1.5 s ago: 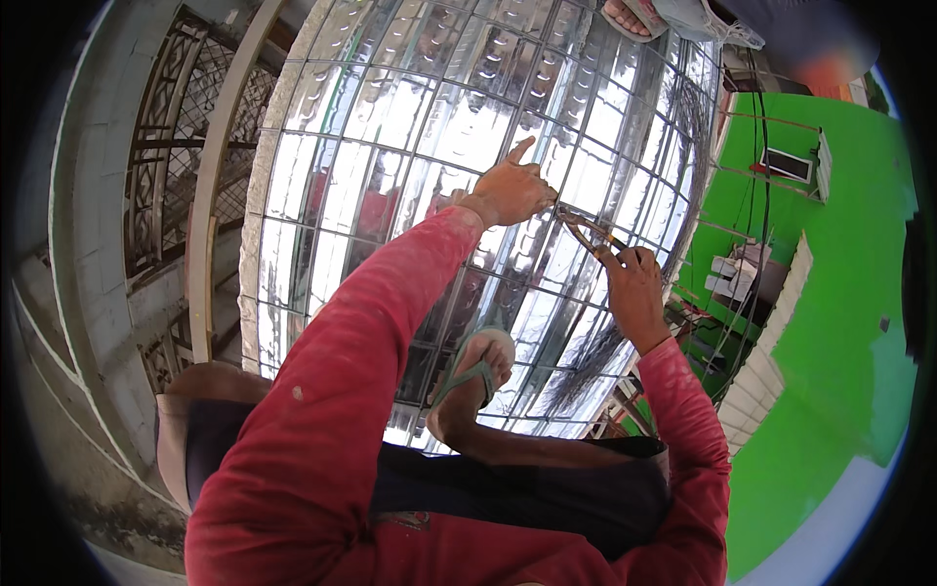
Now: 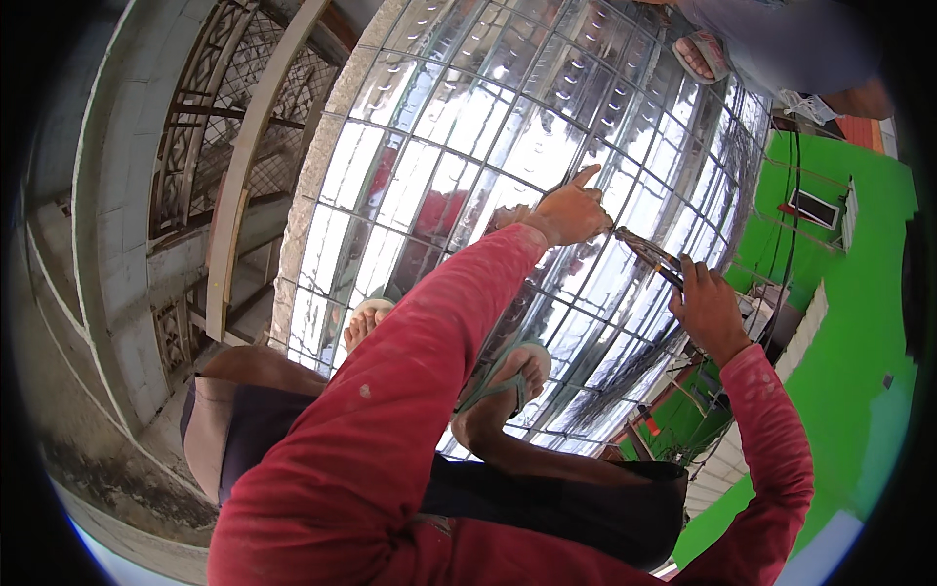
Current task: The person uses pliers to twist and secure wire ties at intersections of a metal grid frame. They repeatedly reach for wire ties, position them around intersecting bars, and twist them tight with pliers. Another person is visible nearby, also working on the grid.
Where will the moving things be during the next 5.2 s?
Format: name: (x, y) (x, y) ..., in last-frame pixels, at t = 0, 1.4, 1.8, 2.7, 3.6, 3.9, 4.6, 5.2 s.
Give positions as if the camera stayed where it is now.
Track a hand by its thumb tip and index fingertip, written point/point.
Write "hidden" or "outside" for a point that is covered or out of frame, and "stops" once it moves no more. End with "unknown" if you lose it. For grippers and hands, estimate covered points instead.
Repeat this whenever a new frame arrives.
pliers with black and orange handles: (651, 256) (657, 251) (650, 269) (651, 260) (649, 267) (661, 256) (609, 331) (587, 355)
thin tie wire: (611, 229) (608, 225) (607, 230) (606, 231) (603, 227) (603, 222) (587, 303) (615, 294)
left hand: (600, 227)/(594, 229) (598, 227)/(592, 227) (597, 226)/(594, 230) (600, 230)/(593, 228) (600, 230)/(591, 227) (598, 226)/(605, 213) (594, 300)/(583, 305) (617, 301)/(604, 299)
right hand: (681, 288)/(683, 260) (679, 274)/(695, 251) (661, 303)/(672, 301) (672, 302)/(688, 268) (657, 316)/(679, 279) (677, 274)/(692, 254) (604, 360)/(597, 356) (632, 293)/(633, 284)

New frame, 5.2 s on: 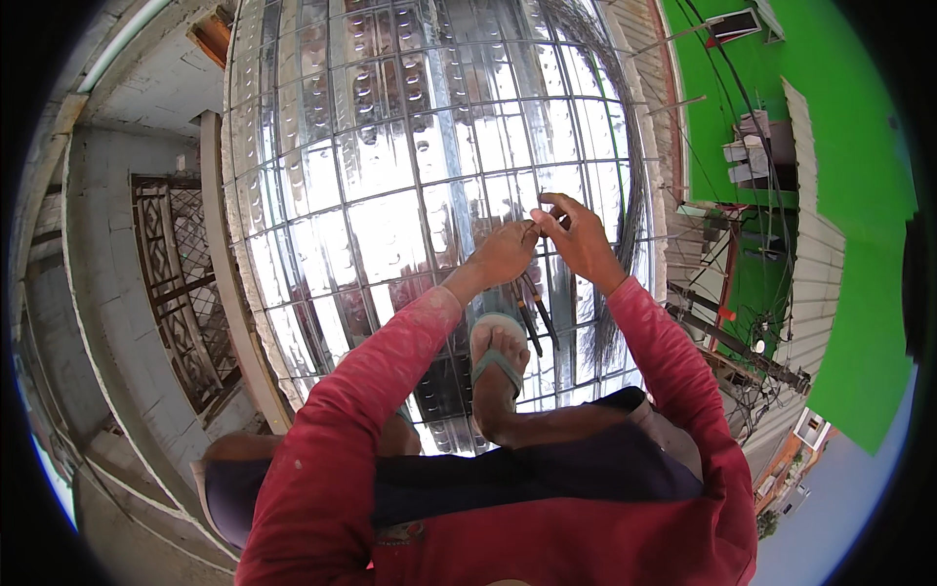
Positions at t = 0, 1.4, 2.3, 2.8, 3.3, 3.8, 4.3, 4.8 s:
thin tie wire: (533, 224) (529, 177) (535, 154) (537, 141) hidden hidden hidden hidden
left hand: (537, 230)/(535, 236) (522, 191)/(519, 198) (532, 183)/(526, 175) (556, 134)/(551, 136) (364, 167)/(369, 163) (297, 232)/(297, 232) (308, 239)/(313, 237) (303, 236)/(311, 231)
right hand: (541, 213)/(543, 204) (540, 164)/(539, 162) (545, 181)/(545, 183) (516, 183)/(516, 175) (501, 161)/(508, 140) (512, 173)/(516, 164) (511, 166)/(516, 154) (494, 275)/(508, 256)

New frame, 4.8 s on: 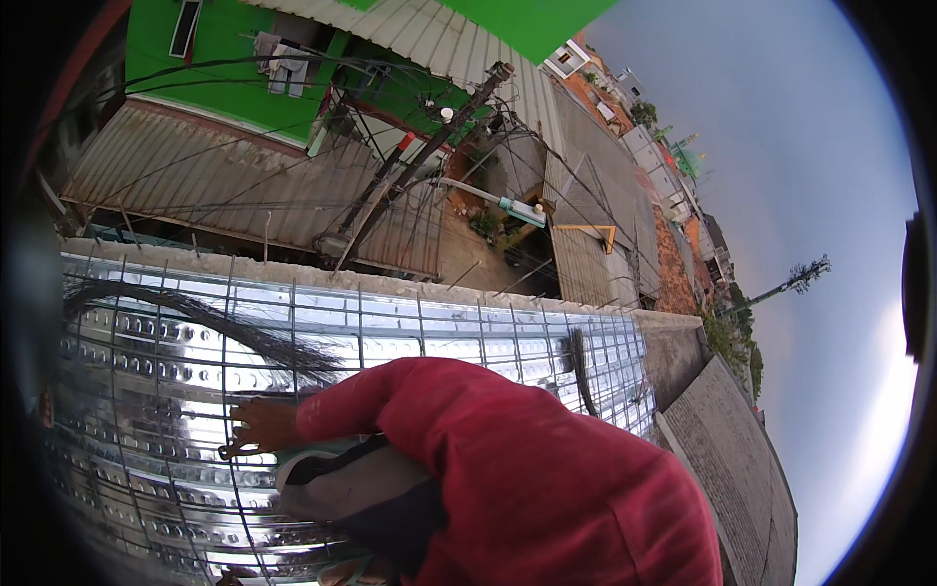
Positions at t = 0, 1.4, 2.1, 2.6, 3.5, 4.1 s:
pliers with black and orange handles: (259, 444) (188, 452) (93, 371) (511, 134) (83, 183) (133, 373)
left hand: (240, 584)/(235, 576) outside outside outside outside outside
right hand: (256, 449)/(241, 432) (212, 452)/(201, 451) (155, 360)/(135, 342) (515, 129)/(522, 128) (134, 170)/(119, 152) (158, 322)/(152, 330)

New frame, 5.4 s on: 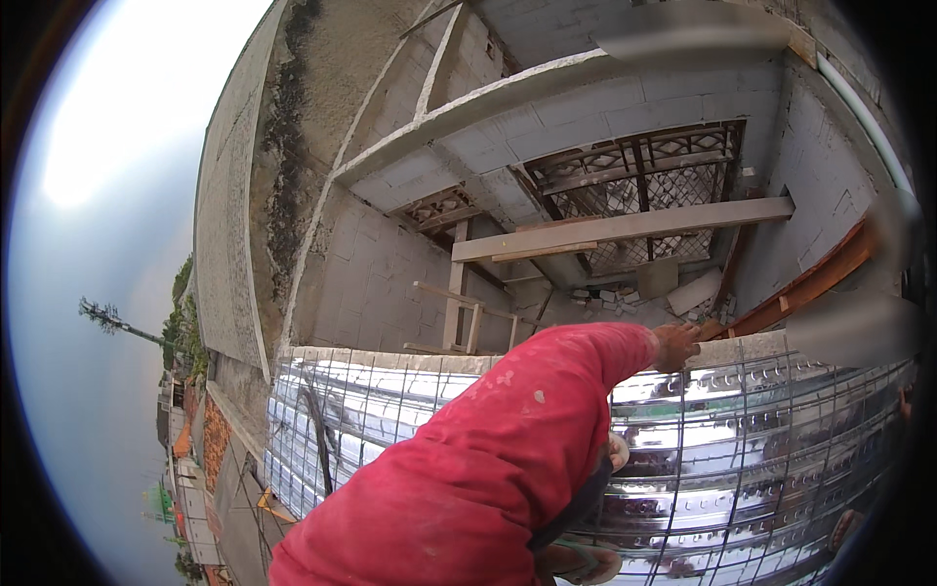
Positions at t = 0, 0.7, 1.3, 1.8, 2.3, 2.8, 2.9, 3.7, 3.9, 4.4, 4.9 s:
pliers with black and orange handles: hidden hidden outside outside outside outside outside outside outside outside (682, 568)
left hand: (681, 368)/(695, 352) (687, 361)/(698, 348) (689, 362)/(701, 352) (686, 362)/(697, 351) (690, 362)/(701, 355) (687, 366)/(692, 357) (683, 366)/(689, 356) (688, 368)/(695, 356) (689, 370)/(695, 358) (732, 426)/(741, 413) unknown
right hand: outside outside outside outside outside outside outside outside outside outside outside/(677, 568)

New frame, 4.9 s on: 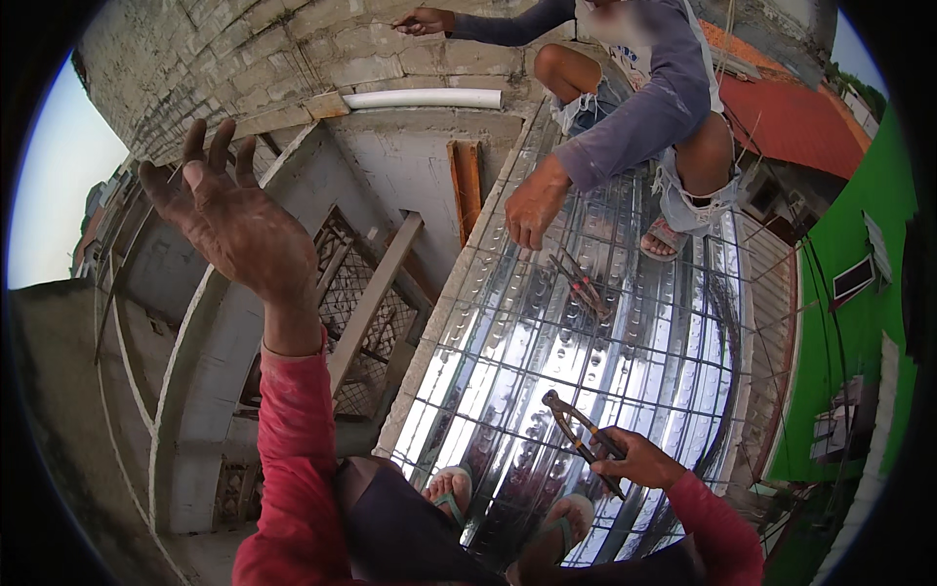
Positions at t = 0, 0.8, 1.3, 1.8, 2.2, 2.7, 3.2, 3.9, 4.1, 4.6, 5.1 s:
pliers with black and orange handles: (584, 442) (594, 432) (624, 419) (623, 410) (622, 420) (640, 449) (630, 451) (617, 460) stops
left hand: (283, 162)/(256, 132) (558, 379)/(572, 387) (583, 367)/(603, 366) (591, 363)/(601, 373) (566, 364)/(576, 373) (544, 348)/(563, 357) (556, 375)/(566, 381) (363, 339)/(356, 335) (404, 341)/(403, 333) (505, 395)/(512, 385) (494, 396)/(497, 390)
right hand: (594, 469)/(590, 444) (596, 462)/(604, 433) (633, 444)/(627, 415) (618, 441)/(620, 398) (638, 433)/(633, 419) (639, 458)/(634, 454) (628, 471)/(632, 462) (661, 448)/(664, 438) (741, 453)/(744, 450) (715, 473)/(715, 472) (711, 492)/(713, 494)

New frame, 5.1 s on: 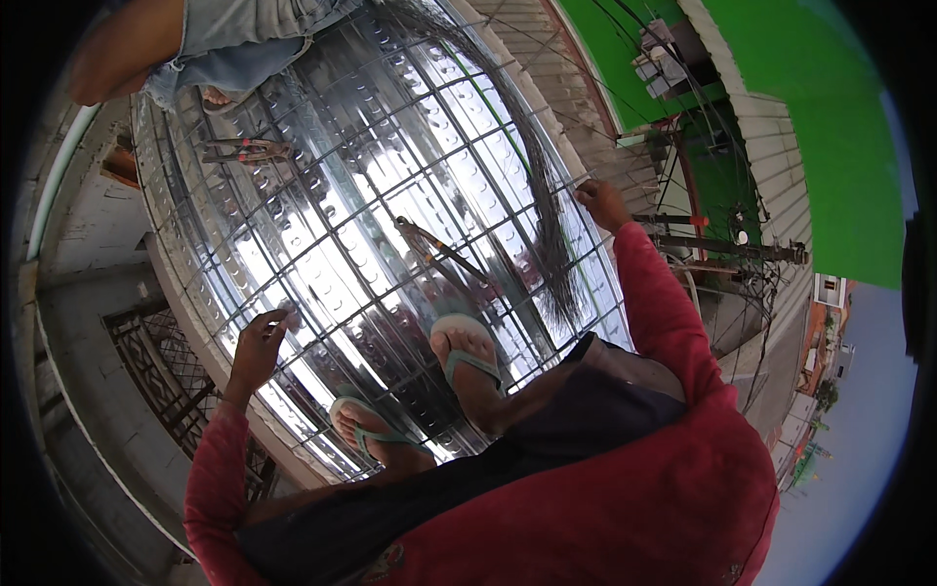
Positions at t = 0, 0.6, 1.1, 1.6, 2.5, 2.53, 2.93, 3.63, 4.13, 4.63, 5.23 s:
long thin tie wire: hidden hidden (580, 257) (511, 279) (78, 411) (71, 413) (71, 435) (41, 361) (88, 215) (104, 254) (127, 268)
left hand: (283, 325)/(283, 315) (326, 284)/(331, 264) (544, 185)/(542, 155) (545, 187)/(539, 154) unknown
right hand: (575, 195)/(579, 194) (575, 197)/(574, 206) (594, 250)/(587, 253) (722, 401)/(721, 395) (156, 394)/(163, 375) (186, 392)/(189, 379) (309, 353)/(301, 357) (187, 315)/(171, 298) unknown

